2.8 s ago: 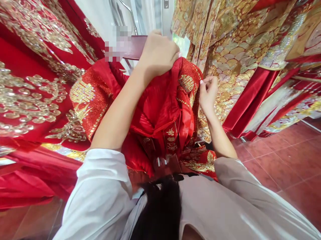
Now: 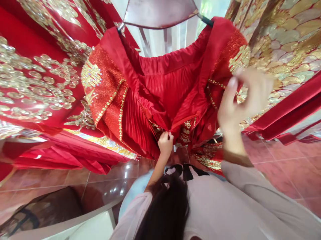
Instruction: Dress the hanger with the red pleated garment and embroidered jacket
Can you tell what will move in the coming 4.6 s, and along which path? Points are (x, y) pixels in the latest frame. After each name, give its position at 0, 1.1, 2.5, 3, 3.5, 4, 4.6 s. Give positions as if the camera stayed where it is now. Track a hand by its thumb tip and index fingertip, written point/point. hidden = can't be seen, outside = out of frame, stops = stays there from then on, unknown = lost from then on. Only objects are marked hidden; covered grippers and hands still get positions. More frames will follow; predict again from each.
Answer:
left hand: (168, 134)/(170, 137) (169, 140)/(171, 144) (168, 132)/(170, 138) (162, 131)/(164, 127) (171, 132)/(173, 135) (165, 129)/(167, 128) (164, 123)/(159, 121)
right hand: (226, 86)/(224, 80) (171, 136)/(170, 141) (161, 113)/(163, 115) (168, 139)/(172, 143) (168, 124)/(167, 127) (168, 130)/(168, 130) (167, 132)/(168, 133)

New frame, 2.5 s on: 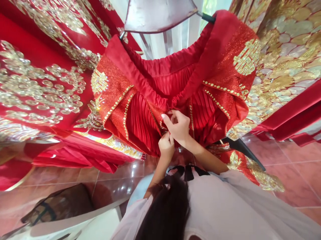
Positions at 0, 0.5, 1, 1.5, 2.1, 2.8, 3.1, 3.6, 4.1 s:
red pleated garment: (168, 107) (171, 109) (171, 111) (171, 111) (173, 112) (172, 114) (173, 112) (174, 108) (175, 107)
left hand: (171, 133)/(173, 139) (165, 132)/(167, 128) (174, 133)/(176, 136) (167, 130)/(169, 129) (166, 124)/(161, 122) (115, 154)/(117, 147) (129, 136)/(123, 128) (176, 116)/(165, 106) (114, 89)/(112, 91)
right hand: (164, 114)/(166, 116) (171, 140)/(176, 144) (170, 125)/(170, 128) (171, 132)/(170, 132) (170, 133)/(171, 134) (175, 129)/(176, 130) (178, 126)/(178, 126) (179, 122)/(177, 122) (209, 84)/(210, 89)

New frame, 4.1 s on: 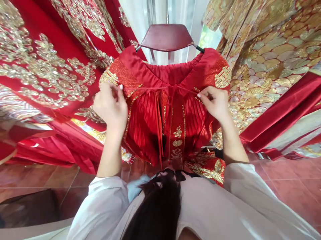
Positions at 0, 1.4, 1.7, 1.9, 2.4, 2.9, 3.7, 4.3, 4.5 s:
left hand: (121, 87)/(118, 88) (147, 79)/(141, 80) (147, 90)/(149, 91) (149, 74)/(151, 77) (167, 86)/(167, 88) (167, 90)/(164, 89) (161, 79)/(158, 81) (157, 89)/(155, 90) (146, 75)/(146, 78)
right hand: (199, 95)/(200, 99) (191, 76)/(196, 72) (181, 98)/(185, 91) (172, 89)/(179, 82) (170, 85)/(162, 73) (177, 88)/(173, 67) (180, 83)/(181, 84) (185, 88)/(188, 86) (202, 74)/(203, 73)

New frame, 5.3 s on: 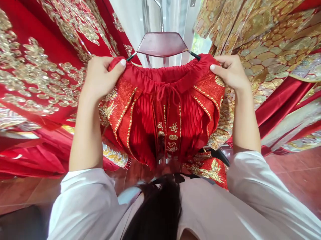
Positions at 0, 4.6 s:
red pleated garment: (166, 112) (187, 97)
red and gold embroidered jacket: (208, 170) (150, 125)
brown hanger with metal hook: (162, 44) (173, 43)
left hand: (128, 62)/(116, 75) (150, 67)/(140, 74)
right hand: (209, 67)/(206, 71) (149, 95)/(148, 101)

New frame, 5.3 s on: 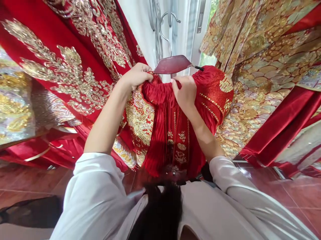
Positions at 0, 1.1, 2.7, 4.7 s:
red and gold embroidered jacket: (140, 119) (144, 126) (142, 119) (152, 110)
left hand: (152, 82)/(152, 79) (165, 80)/(172, 64) (168, 76)/(173, 39) (203, 43)/(199, 40)

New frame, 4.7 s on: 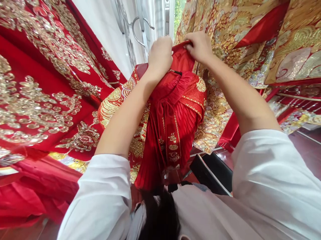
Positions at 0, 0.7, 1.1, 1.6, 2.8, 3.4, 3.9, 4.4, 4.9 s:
red pleated garment: (171, 123) (171, 123) (174, 134) (172, 132) (154, 133) stops
red and gold embroidered jacket: (133, 120) (133, 117) (127, 114) (124, 116) (143, 117) (157, 120) (152, 120) (153, 122) (154, 115)
right hand: (185, 54)/(182, 53) (218, 45)/(213, 42) (217, 69)/(214, 69) (216, 67)/(221, 66) (197, 137)/(192, 141) (193, 85)/(193, 78) (170, 74)/(177, 76) (180, 94)/(185, 82) (176, 128)/(172, 123)

